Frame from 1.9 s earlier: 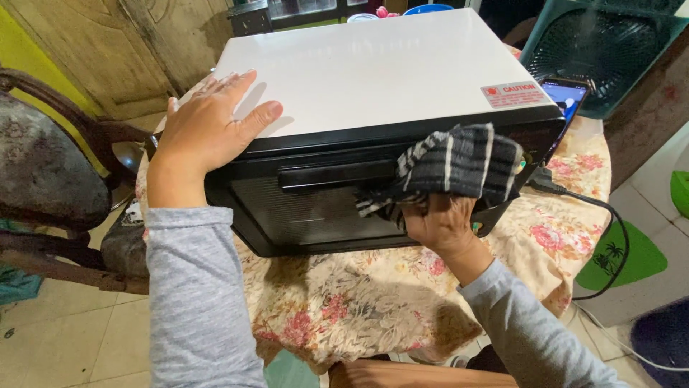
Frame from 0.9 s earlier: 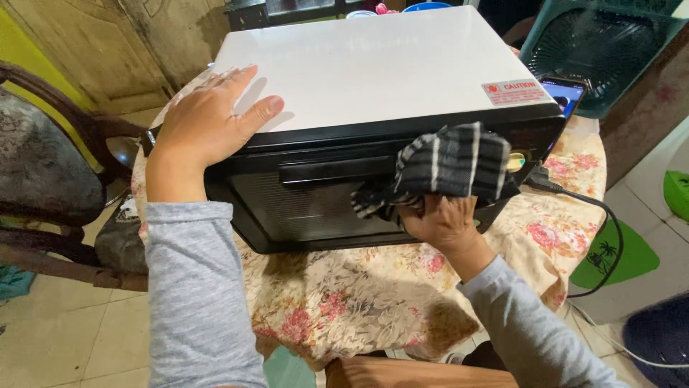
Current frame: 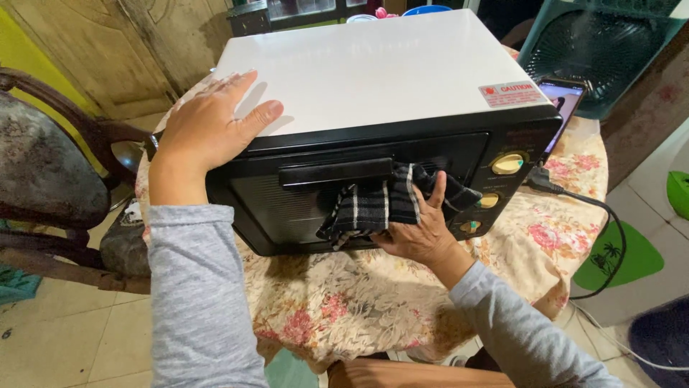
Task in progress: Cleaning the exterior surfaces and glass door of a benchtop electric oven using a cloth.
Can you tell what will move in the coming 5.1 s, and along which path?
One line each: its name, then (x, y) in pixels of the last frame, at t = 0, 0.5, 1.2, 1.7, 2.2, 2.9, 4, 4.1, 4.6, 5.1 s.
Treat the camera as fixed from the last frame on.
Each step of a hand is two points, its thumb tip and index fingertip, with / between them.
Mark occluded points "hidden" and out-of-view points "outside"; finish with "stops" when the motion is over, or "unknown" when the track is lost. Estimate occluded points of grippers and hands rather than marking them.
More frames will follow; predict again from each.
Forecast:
black and white plaid cloth: (390, 203) (374, 235) (383, 221) (351, 232) (332, 241) (273, 216) (280, 252) (283, 254) (362, 239) (426, 199)
right hand: (369, 230)/(367, 195) (376, 261)/(364, 238) (373, 249)/(368, 221) (358, 259)/(354, 234) (349, 270)/(351, 251) (287, 249)/(288, 237) (302, 278)/(301, 270) (306, 279)/(310, 271) (370, 268)/(363, 247) (389, 223)/(385, 201)

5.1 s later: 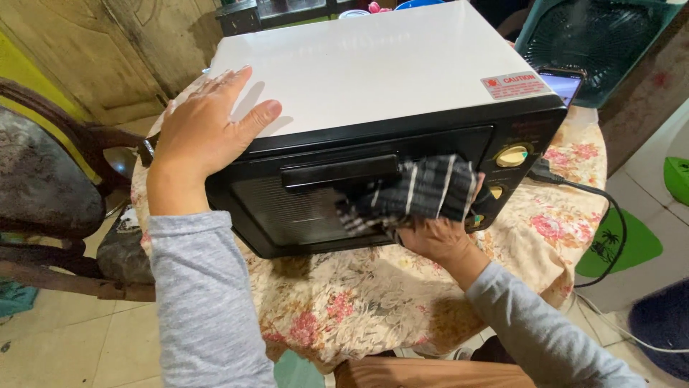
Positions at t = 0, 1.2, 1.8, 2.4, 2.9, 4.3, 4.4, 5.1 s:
black and white plaid cloth: (422, 192) (443, 196) (449, 193) (435, 191) (446, 172) (392, 83) (420, 66) (358, 87)
left hand: (277, 108)/(244, 70) (274, 110)/(241, 71) (274, 110)/(242, 71) (271, 106)/(237, 70) (257, 91)/(199, 40) (260, 135)/(243, 126) (261, 136)/(244, 126) (258, 134)/(238, 123)
right hand: (386, 217)/(382, 195) (396, 219)/(403, 201) (407, 213)/(406, 198) (401, 209)/(401, 192) (409, 193)/(411, 174) (394, 90)/(401, 67) (427, 79)/(426, 64) (359, 93)/(369, 67)

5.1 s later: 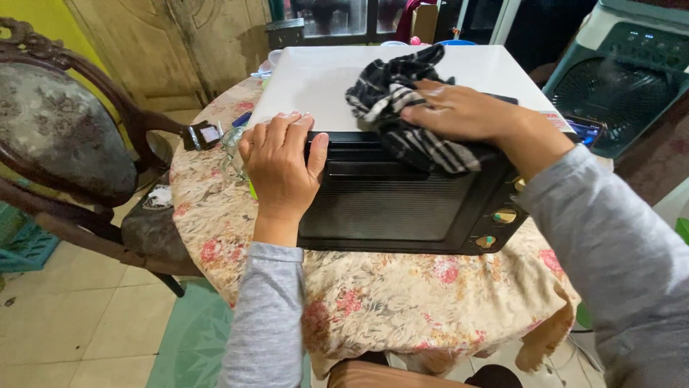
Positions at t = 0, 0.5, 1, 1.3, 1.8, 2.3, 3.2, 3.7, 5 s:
black and white plaid cloth: (407, 108) (457, 98) (465, 92) (436, 109) (422, 105) (459, 79) (465, 70) (488, 119) (517, 218)
left hand: (327, 131)/(310, 120) (263, 123)/(222, 93) (245, 134)/(216, 108) (239, 121)/(230, 98) (298, 77)/(278, 93) (333, 103)/(304, 70) (345, 111)/(315, 79) (340, 112)/(312, 89) (341, 113)/(314, 91)
right hand: (410, 112)/(418, 93) (463, 102)/(464, 89) (464, 98)/(464, 87) (441, 118)/(446, 92) (423, 115)/(426, 91) (447, 85)/(456, 66) (459, 76)/(479, 57) (501, 140)/(505, 123) (500, 238)/(494, 215)

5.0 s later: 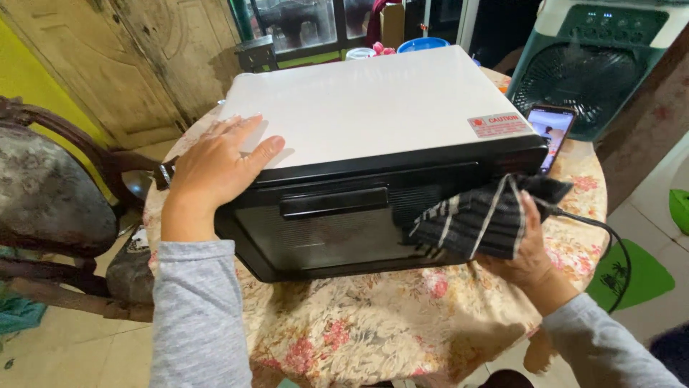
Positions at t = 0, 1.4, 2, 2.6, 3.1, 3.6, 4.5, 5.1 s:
black and white plaid cloth: (484, 219) (465, 237) (474, 246) (470, 251) (474, 262) (463, 265) (512, 218) (507, 211)
right hand: (471, 241)/(461, 219) (459, 260)/(446, 242) (464, 267)/(454, 248) (469, 265)/(460, 251) (469, 279)/(465, 259) (464, 284)/(463, 263) (500, 231)/(483, 214) (499, 220)/(486, 199)

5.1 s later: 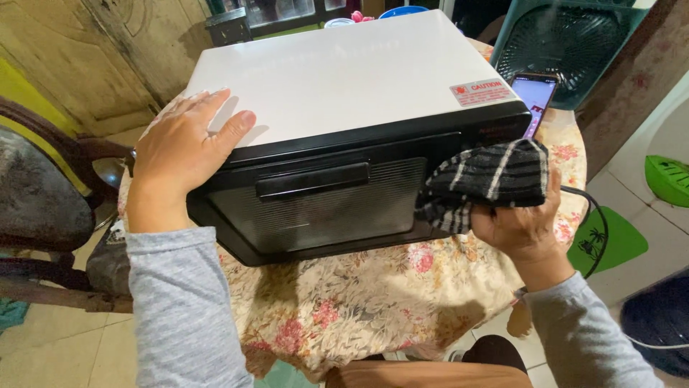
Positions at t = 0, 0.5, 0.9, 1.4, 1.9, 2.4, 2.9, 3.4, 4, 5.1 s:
black and white plaid cloth: (490, 180) (457, 216) (470, 210) (461, 207) (447, 211) (426, 216) (406, 198) (421, 178) (376, 127) (376, 72)
right hand: (482, 190)/(469, 169) (442, 237)/(438, 216) (445, 230)/(439, 213) (440, 222)/(425, 211) (433, 239)/(429, 238) (409, 235)/(399, 221) (387, 227)/(377, 205) (391, 206)/(388, 175) (379, 144)/(371, 108) (367, 78)/(382, 43)

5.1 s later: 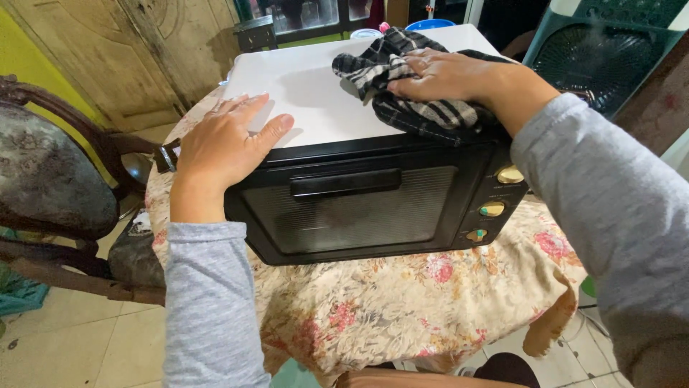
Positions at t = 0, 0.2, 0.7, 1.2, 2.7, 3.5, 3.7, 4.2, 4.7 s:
black and white plaid cloth: (404, 84) (391, 96) (358, 135) (435, 89) (438, 140) (349, 141) (320, 125) (277, 165) (315, 226)
left hand: (291, 120)/(264, 98) (291, 120)/(265, 98) (287, 120)/(262, 98) (285, 123)/(262, 106) (452, 160)/(423, 117) (422, 151)/(359, 107) (352, 122)/(305, 109) (252, 178)/(244, 153) (372, 244)/(358, 215)
right hand: (396, 89)/(411, 57) (389, 113)/(388, 82) (358, 161)/(331, 131) (429, 99)/(432, 78) unknown

